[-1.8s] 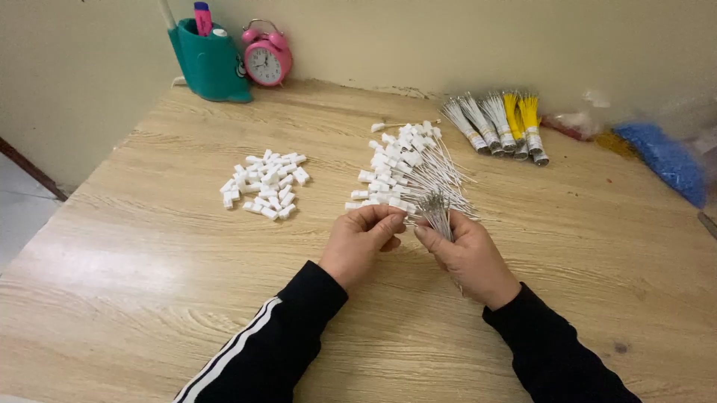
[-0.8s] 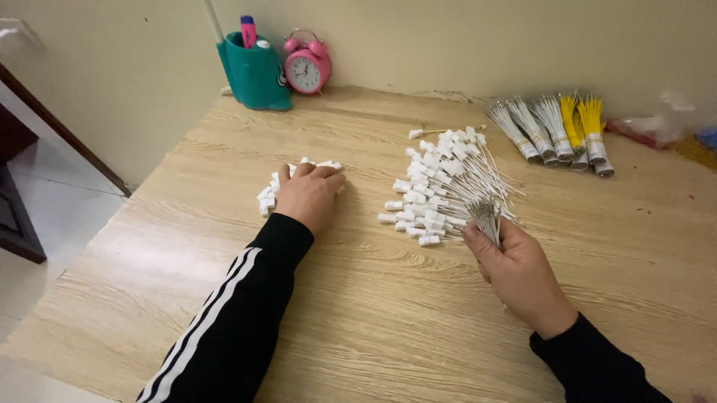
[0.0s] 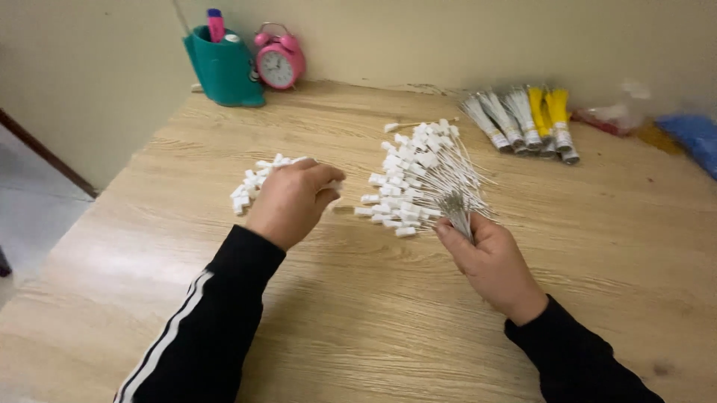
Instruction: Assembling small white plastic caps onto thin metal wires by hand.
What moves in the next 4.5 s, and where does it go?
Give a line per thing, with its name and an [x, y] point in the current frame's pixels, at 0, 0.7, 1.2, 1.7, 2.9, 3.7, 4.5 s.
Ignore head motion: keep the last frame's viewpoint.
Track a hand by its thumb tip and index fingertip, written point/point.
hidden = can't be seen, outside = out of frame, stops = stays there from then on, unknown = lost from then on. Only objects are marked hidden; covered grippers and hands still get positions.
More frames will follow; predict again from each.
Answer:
bundle of thin white wires: [459, 219] [464, 229] [461, 229] [459, 232] [449, 237] [535, 188] [458, 229]
white plastic cap: [335, 185] [413, 234] [407, 230] [409, 234] [418, 239] hidden [408, 260]
white plastic cap: [333, 205] [353, 198] [353, 198] [353, 198] [353, 198] [353, 198] hidden
left hand: [336, 194]/[341, 180] [405, 228]/[420, 224] [398, 223]/[413, 221] [399, 226]/[414, 226] [412, 232]/[412, 230] [416, 231]/[416, 225] [347, 201]/[359, 185]
right hand: [444, 230]/[443, 233] [448, 238]/[445, 241] [447, 235]/[443, 243] [439, 239]/[449, 251] [437, 251]/[445, 254] [514, 186]/[504, 198] [443, 218]/[443, 241]

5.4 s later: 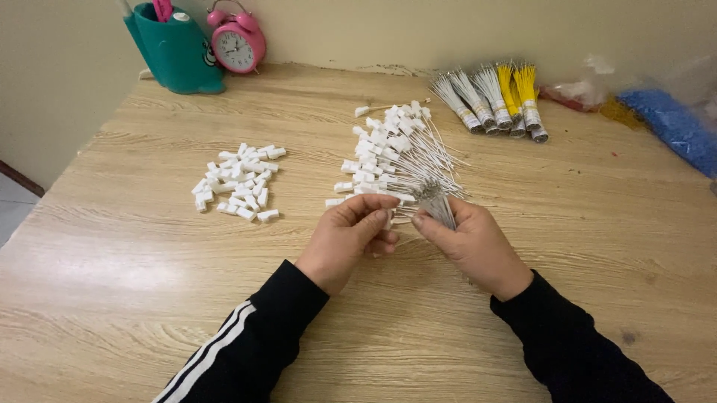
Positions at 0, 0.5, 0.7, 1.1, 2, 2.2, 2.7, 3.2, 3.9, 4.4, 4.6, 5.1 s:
bundle of thin white wires: [438, 209] [439, 211] [440, 210] [443, 211] [434, 215] [432, 215] [432, 215] [503, 169] [431, 211] [432, 213] [439, 209] [448, 213]
white plastic cap: [389, 218] [387, 210] [388, 212] [389, 214] [393, 222] [396, 224] [398, 222] [378, 247] stops
white plastic cap: [268, 215] [268, 215] [268, 215] [268, 215] [268, 215] [268, 215] [268, 215] [268, 215] [363, 200] [377, 223] [383, 232] [391, 219]
left hand: [384, 213]/[396, 206] [378, 209]/[385, 198] [378, 207]/[383, 200] [381, 214]/[384, 201] [390, 226]/[390, 206] [395, 226]/[394, 210] [397, 226]/[398, 212] [361, 211]/[362, 197] [370, 209]/[379, 193] [389, 212]/[394, 222] [385, 212]/[396, 214] [384, 226]/[396, 209]
right hand: [419, 222]/[419, 221] [421, 223]/[419, 223] [420, 221]/[418, 222] [424, 225]/[423, 221] [419, 232]/[421, 231] [414, 231]/[420, 235] [419, 227]/[419, 233] [487, 173]/[475, 175] [422, 213]/[427, 235] [416, 214]/[408, 215] [416, 216]/[417, 221] [420, 223]/[420, 221]

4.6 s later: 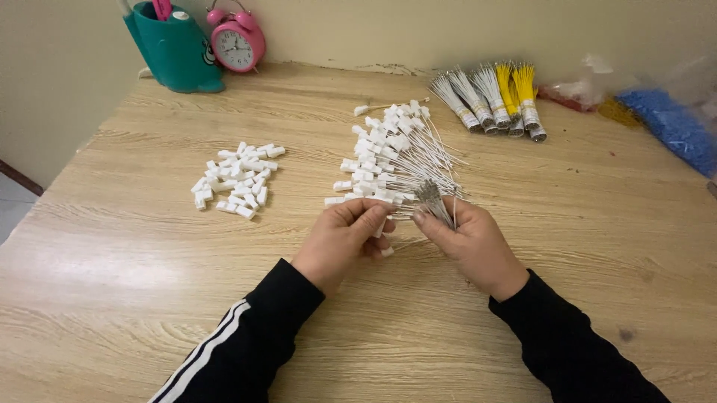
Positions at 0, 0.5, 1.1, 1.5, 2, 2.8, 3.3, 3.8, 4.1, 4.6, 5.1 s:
bundle of thin white wires: [436, 206] [444, 210] [439, 213] [435, 215] [433, 227] [429, 226] [512, 172] [453, 208] [453, 210] [472, 196] [454, 223]
white plastic cap: [380, 228] [388, 216] [392, 221] [391, 222] [396, 226] [398, 224] [368, 236] stops
left hand: [382, 209]/[393, 211] [381, 223]/[393, 207] [388, 225]/[396, 212] [385, 223]/[393, 214] [390, 223]/[398, 217] [393, 219]/[397, 216] [362, 212]/[364, 196] [251, 219]/[251, 206] [249, 217]/[250, 210] [251, 221]/[248, 208] [359, 192]/[363, 180]
right hand: [412, 213]/[414, 218] [416, 219]/[416, 218] [420, 227]/[425, 227] [415, 225]/[417, 230] [405, 234]/[415, 230] [408, 230]/[411, 233] [499, 171]/[488, 172] [437, 198]/[432, 219] [440, 196]/[436, 219] [460, 184]/[444, 204] [441, 222]/[427, 231]

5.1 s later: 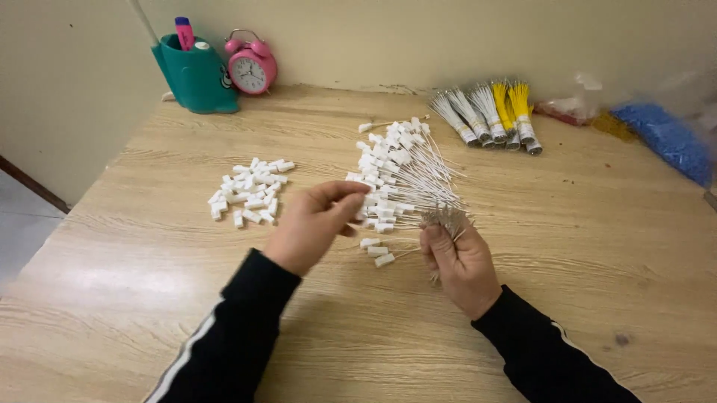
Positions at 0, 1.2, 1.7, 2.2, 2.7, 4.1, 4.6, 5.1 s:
bundle of thin white wires: [447, 226] [445, 216] [436, 221] [440, 222] [438, 222] [451, 212] [441, 220] [436, 221]
white plastic cap: hidden [394, 221] [395, 216] [398, 219] [398, 221] [383, 212] [399, 221] [403, 224]
left hand: [360, 199]/[364, 188] [393, 218]/[399, 206] [387, 210]/[389, 204] [391, 214]/[388, 210] [396, 219]/[391, 208] [377, 211]/[374, 194] [396, 222]/[393, 205] [401, 224]/[398, 208]
right hand: [435, 226]/[423, 234] [424, 214]/[421, 220] [418, 226]/[417, 235] [420, 221]/[419, 233] [426, 229]/[426, 237] [437, 224]/[449, 240] [427, 231]/[433, 242] [420, 227]/[425, 240]

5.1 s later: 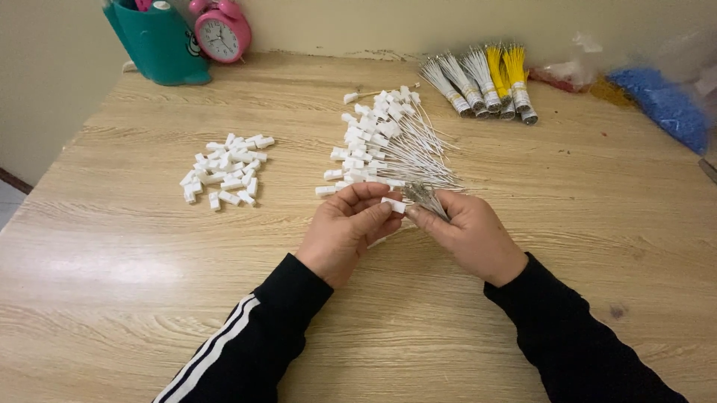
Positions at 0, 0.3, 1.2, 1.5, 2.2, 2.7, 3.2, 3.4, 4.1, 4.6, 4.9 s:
bundle of thin white wires: [429, 201] [430, 197] [494, 155] [478, 160] [426, 192] [421, 196] [433, 194] [438, 191] [432, 195] stops
white plastic cap: [393, 205] [392, 203] [377, 220] [380, 226] stops
white plastic cap: hidden hidden hidden hidden hidden [386, 212] [388, 207] [389, 204] [381, 193] [385, 197] [388, 201]
left hand: [391, 205]/[388, 188] [390, 204]/[385, 189] [372, 198]/[370, 182] [255, 194]/[248, 192] [390, 203]/[393, 185] [388, 197]/[392, 195] [394, 198]/[395, 201] [386, 202]/[391, 194] [377, 195]/[376, 182] [385, 200]/[381, 187] [389, 204]/[384, 190]
right hand: [412, 208]/[417, 222] [425, 209]/[422, 210] [475, 161]/[465, 172] [465, 165]/[457, 181] [418, 197]/[428, 219] [406, 196]/[404, 209] [414, 203]/[413, 204] [418, 204]/[419, 204] [419, 209]/[419, 213] [423, 205]/[423, 213] [418, 208]/[422, 218]

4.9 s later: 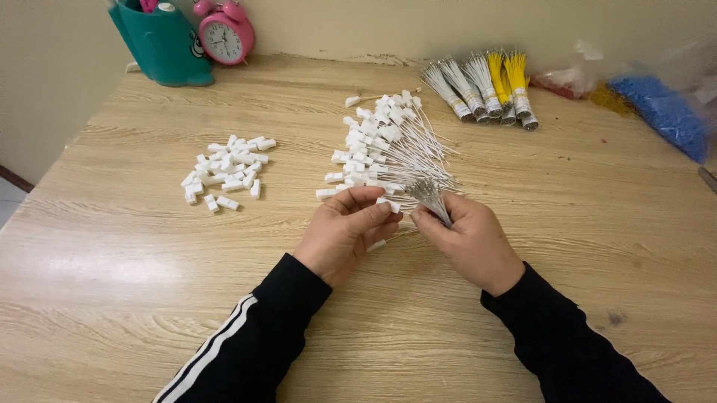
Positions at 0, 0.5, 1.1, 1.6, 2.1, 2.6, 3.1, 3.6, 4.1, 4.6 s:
bundle of thin white wires: [431, 200] [428, 205] [432, 189] [494, 169] [444, 199] [425, 205] [432, 200] [441, 200] [443, 197] [438, 202]
white plastic cap: [389, 205] [393, 210] [383, 203] [368, 219] [368, 219] hidden hidden hidden hidden hidden
white plastic cap: [227, 203] [227, 203] [227, 203] [227, 203] hidden hidden hidden [385, 207] [383, 207] [388, 214]
left hand: [390, 208]/[385, 195] [395, 211]/[388, 198] [391, 209]/[382, 194] [332, 186]/[316, 173] [285, 185]/[278, 170] [392, 199]/[394, 195] [391, 201]/[393, 211] [384, 214]/[392, 193] [375, 200]/[391, 194] [378, 197]/[394, 207]
right hand: [418, 213]/[422, 223] [415, 215]/[418, 226] [419, 193]/[428, 223] [486, 157]/[471, 176] [434, 185]/[424, 201] [417, 206]/[419, 231] [417, 204]/[412, 197] [430, 213]/[429, 214] [428, 212]/[431, 217] [420, 216]/[424, 222]

